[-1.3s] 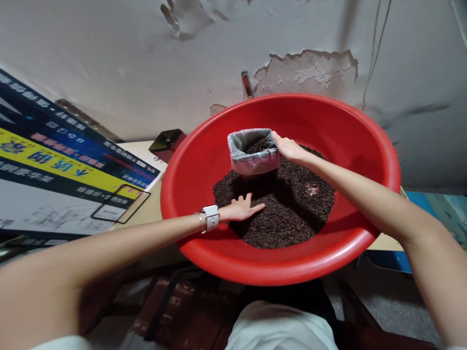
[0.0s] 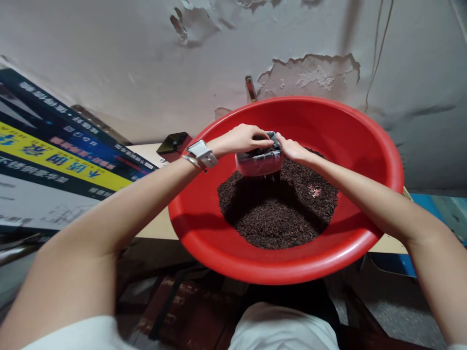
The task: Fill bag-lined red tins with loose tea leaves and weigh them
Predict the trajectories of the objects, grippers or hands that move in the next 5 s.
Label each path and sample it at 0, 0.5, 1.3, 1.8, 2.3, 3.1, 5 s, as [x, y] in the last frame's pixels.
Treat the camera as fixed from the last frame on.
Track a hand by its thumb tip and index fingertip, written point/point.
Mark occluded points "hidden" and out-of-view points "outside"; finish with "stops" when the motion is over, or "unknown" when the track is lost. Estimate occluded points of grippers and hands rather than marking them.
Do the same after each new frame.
translucent plastic liner bag: [258, 160] [258, 158] [258, 155] [251, 143] [251, 142] [258, 154] [251, 146]
left hand: [273, 140]/[271, 140] [290, 208]/[289, 193] [278, 240]/[290, 215] [283, 171]/[288, 155] [286, 168]/[285, 163] [283, 241]/[294, 227] [283, 169]/[284, 158]

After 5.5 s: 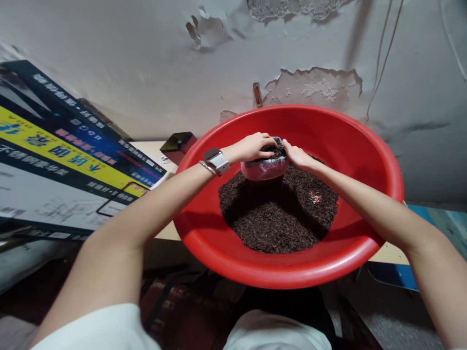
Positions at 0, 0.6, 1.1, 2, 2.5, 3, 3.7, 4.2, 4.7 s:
red tea tin: [264, 168] [263, 167] [266, 167] [264, 167] [264, 167] [266, 167] [267, 167] [267, 167] [274, 153]
translucent plastic liner bag: [264, 166] [262, 163] [265, 164] [263, 161] [264, 162] [265, 162] [267, 162] [267, 162] [280, 144]
left hand: [273, 154]/[276, 148] [259, 158]/[264, 157] [271, 160]/[276, 160] [298, 211]/[294, 206] [272, 140]/[272, 138] [259, 137]/[263, 135] [257, 142]/[261, 142] [250, 136]/[250, 148] [263, 170]/[259, 136]

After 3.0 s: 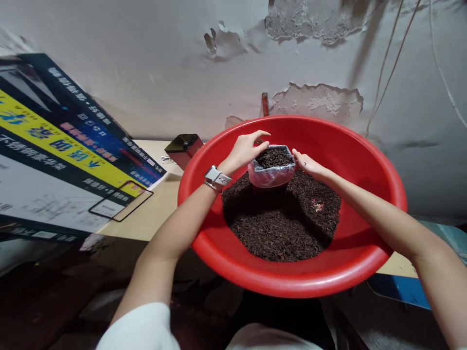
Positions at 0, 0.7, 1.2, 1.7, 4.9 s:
red tea tin: [272, 173] [272, 173] [272, 173] [278, 160] hidden
translucent plastic liner bag: [272, 169] [273, 169] [274, 169] [287, 152] outside
left hand: [270, 145]/[273, 142] [267, 149]/[269, 149] [260, 143]/[257, 154] [270, 176]/[266, 144] outside

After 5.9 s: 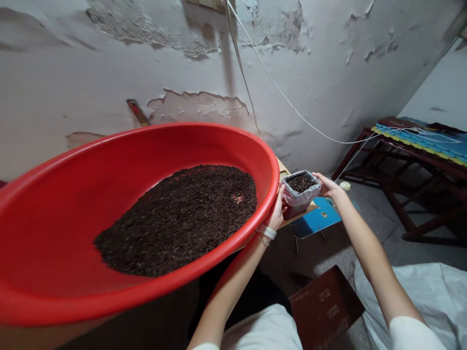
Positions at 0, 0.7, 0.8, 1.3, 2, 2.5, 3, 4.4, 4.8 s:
translucent plastic liner bag: [301, 189] [307, 182] [308, 181] [305, 179] [309, 174] [307, 172] [300, 180] [300, 185] [301, 184]
black tin lid with gold emblem: [282, 166] [282, 166] [282, 166] hidden hidden hidden hidden hidden [322, 162]
right hand: [312, 174]/[312, 182] [306, 166]/[306, 165] [309, 165]/[306, 164] [312, 173]/[314, 167] [323, 161]/[323, 160] [299, 178]/[298, 177] [305, 179]/[303, 179] [310, 165]/[309, 168] [340, 151]/[336, 159]

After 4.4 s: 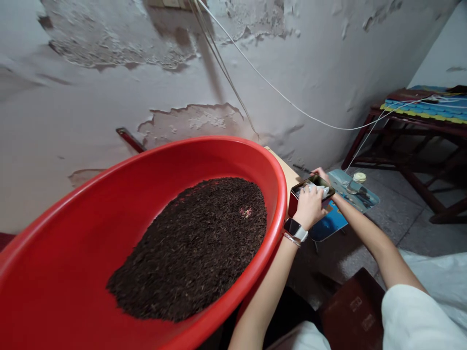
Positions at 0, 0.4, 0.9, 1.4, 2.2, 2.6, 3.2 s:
red tea tin: [308, 199] [309, 211] [305, 222] [306, 217] [306, 214] [308, 214] [323, 219]
black tin lid with gold emblem: hidden [337, 162] [317, 186] [310, 192] [311, 190] [313, 187] [323, 194]
left hand: [325, 207]/[321, 194] [328, 206]/[325, 194] [327, 212]/[314, 193] [320, 212]/[316, 193] [319, 211]/[316, 193] [301, 233]/[299, 216] [300, 235]/[292, 218]
right hand: [319, 163]/[318, 166] [353, 143]/[350, 153] [324, 167]/[324, 168] [299, 171]/[302, 174] [300, 173]/[306, 177] [317, 154]/[314, 162] [334, 213]/[329, 178]

